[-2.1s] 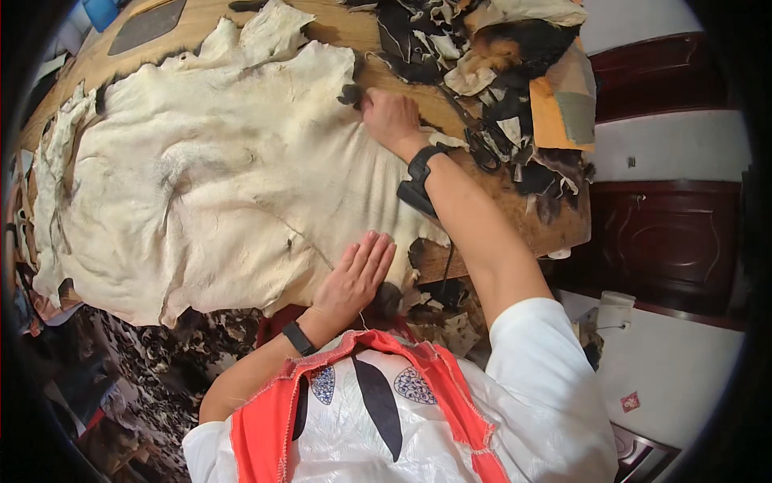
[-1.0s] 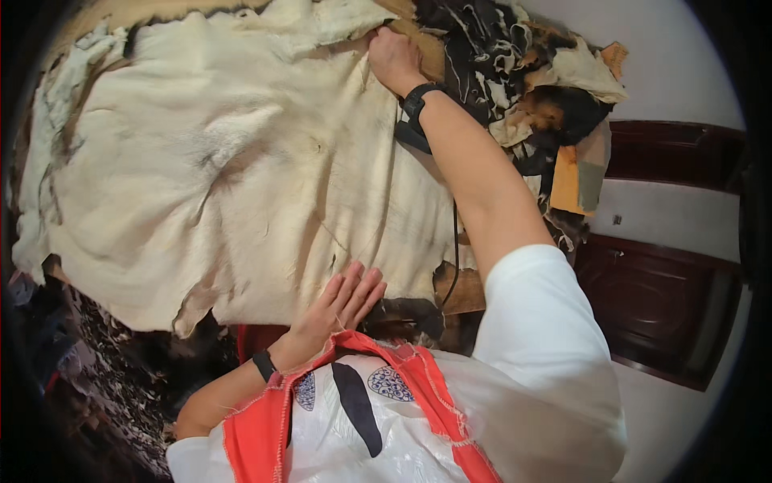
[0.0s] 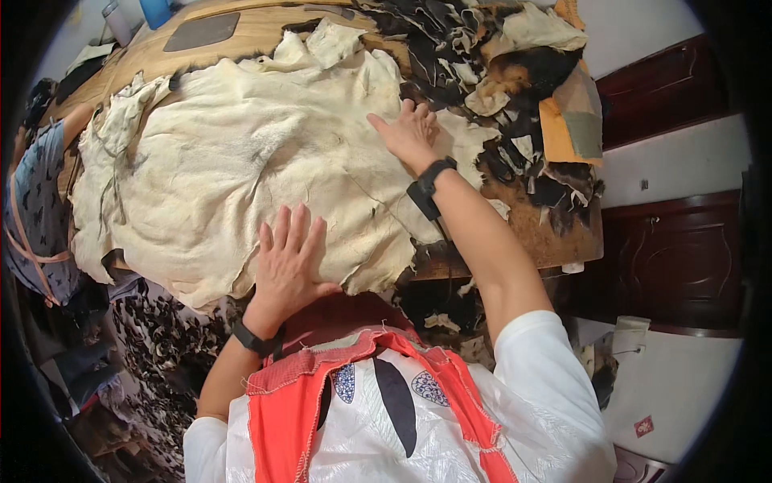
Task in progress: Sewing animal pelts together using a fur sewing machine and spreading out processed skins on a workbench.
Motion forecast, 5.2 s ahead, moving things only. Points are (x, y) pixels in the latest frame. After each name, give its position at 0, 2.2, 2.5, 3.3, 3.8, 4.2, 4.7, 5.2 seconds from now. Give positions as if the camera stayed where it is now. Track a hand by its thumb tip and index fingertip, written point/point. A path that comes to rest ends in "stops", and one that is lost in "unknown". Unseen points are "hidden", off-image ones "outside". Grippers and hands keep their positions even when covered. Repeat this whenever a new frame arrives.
large cream animal pelt: (265, 169) (222, 198) (237, 176) (256, 170) (264, 176) (254, 149) (268, 152) (275, 168)
left hand: (332, 279)/(319, 218) (228, 265)/(202, 227) (167, 227)/(150, 191) (178, 163)/(184, 126) (152, 117)/(146, 123) (137, 114)/(131, 127) (181, 156)/(186, 121) (158, 117)/(153, 121)
right hand: (376, 118)/(411, 107) (200, 132)/(206, 95) (343, 179)/(365, 132) (295, 137)/(294, 101) (350, 39)/(363, 44) (361, 24)/(371, 34) (312, 143)/(325, 95) (396, 75)/(407, 84)

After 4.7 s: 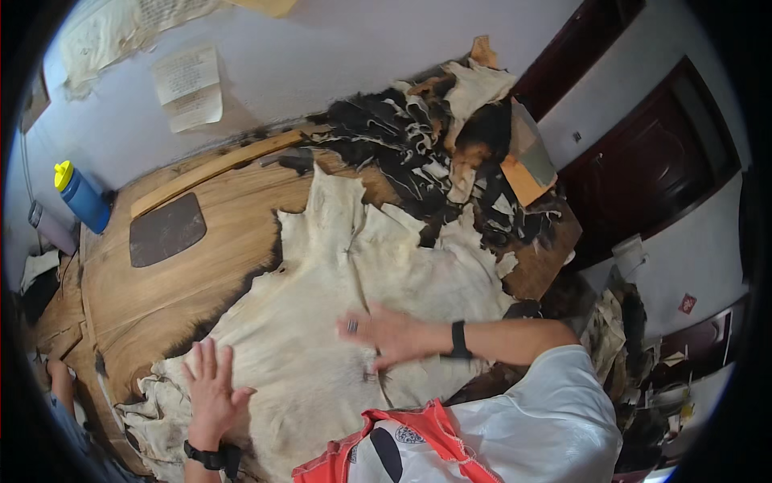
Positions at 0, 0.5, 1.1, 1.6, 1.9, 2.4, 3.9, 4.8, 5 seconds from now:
large cream animal pelt: (332, 344) (338, 348) (341, 352) (342, 342) (339, 349) (318, 310) (356, 343) (345, 355) (351, 357)
left hand: (242, 384)/(217, 347) (172, 347)/(169, 352) (175, 355)/(165, 341) (189, 355)/(169, 332) (161, 332)/(159, 339) (149, 282)/(139, 279) (442, 385)/(425, 391) (416, 425)/(410, 432) (425, 423)/(416, 426)
right hand: (363, 315)/(348, 268) (377, 202)/(387, 203) (373, 212)/(385, 196) (420, 226)/(437, 204) (387, 217)/(396, 208) (368, 181)/(377, 169) (419, 362)/(403, 327) (412, 353)/(401, 319) (422, 360)/(414, 335)

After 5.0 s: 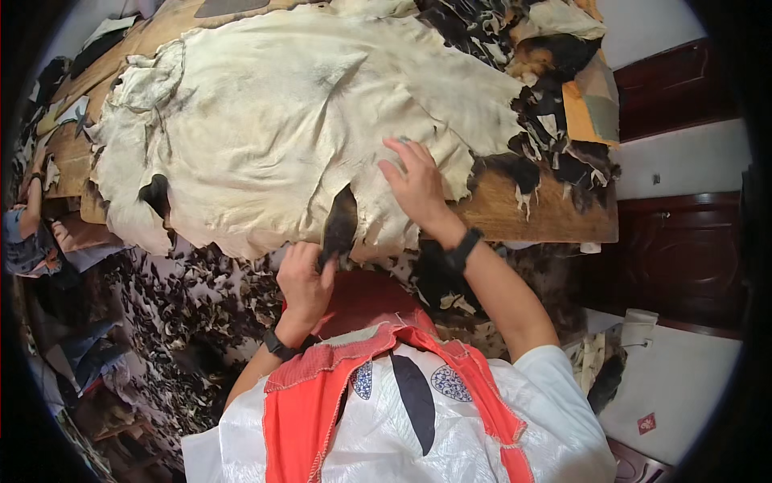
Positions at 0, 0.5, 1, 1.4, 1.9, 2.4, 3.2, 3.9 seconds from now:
large cream animal pelt: (308, 115) (298, 108) (312, 108) (303, 114) (268, 108) (248, 89) (203, 102) (188, 103)
left hand: (333, 261)/(320, 253) (202, 165)/(192, 136) unknown
right hand: (374, 171)/(384, 149) (345, 225)/(359, 230) (391, 221)/(382, 236) (407, 207)/(412, 191) (276, 146)/(270, 101) (172, 97)/(178, 79) (166, 50)/(173, 47) (131, 77)/(143, 67)

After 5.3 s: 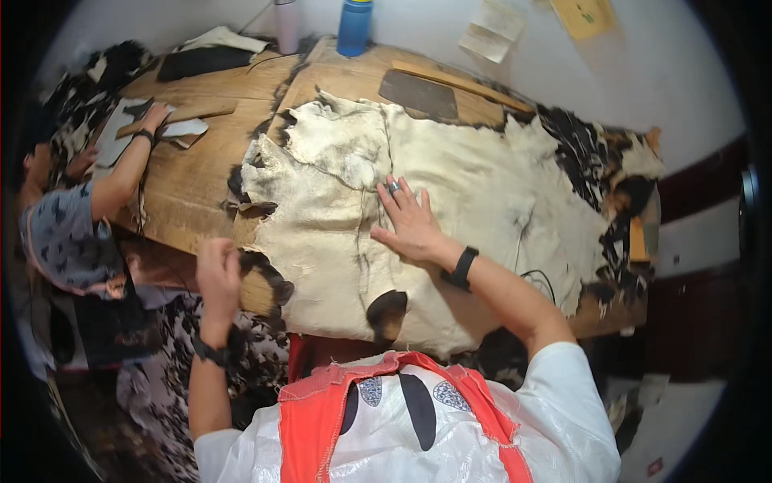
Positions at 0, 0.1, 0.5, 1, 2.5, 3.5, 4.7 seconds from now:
large cream animal pelt: (440, 211) (428, 213) (410, 218) (383, 218) (401, 205) (473, 198) (464, 186)
left hand: (233, 258)/(231, 249) (259, 285)/(267, 269) (312, 323)/(313, 318) (302, 313)/(299, 316) (299, 283)/(285, 282) (351, 113)/(336, 105) (319, 146)/(302, 119)
right hand: (373, 233)/(383, 186) (375, 228)/(391, 186) (374, 229)/(404, 209) (362, 222)/(407, 201) (361, 173)/(386, 151) (403, 181)/(407, 154) (404, 184)/(411, 152)

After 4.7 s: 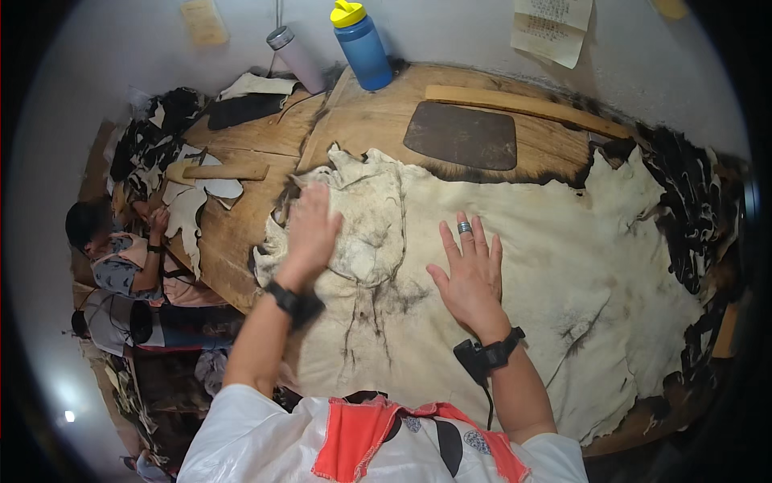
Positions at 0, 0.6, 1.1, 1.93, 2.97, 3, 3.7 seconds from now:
large cream animal pelt: (495, 290) (485, 275) (456, 302) (301, 308) (301, 308) (301, 308) (323, 307)
left hand: (344, 214)/(326, 183) (324, 145)/(315, 159) (359, 267)/(342, 226) (293, 282)/(294, 285) (328, 317)/(335, 327) (316, 323)/(324, 335) (293, 334)/(298, 348)
right hand: (431, 267)/(446, 225) (433, 271)/(447, 226) (441, 264)/(452, 222) (386, 247)/(402, 205) (360, 270)/(362, 235) (350, 269)/(353, 235) (358, 248)/(374, 210)

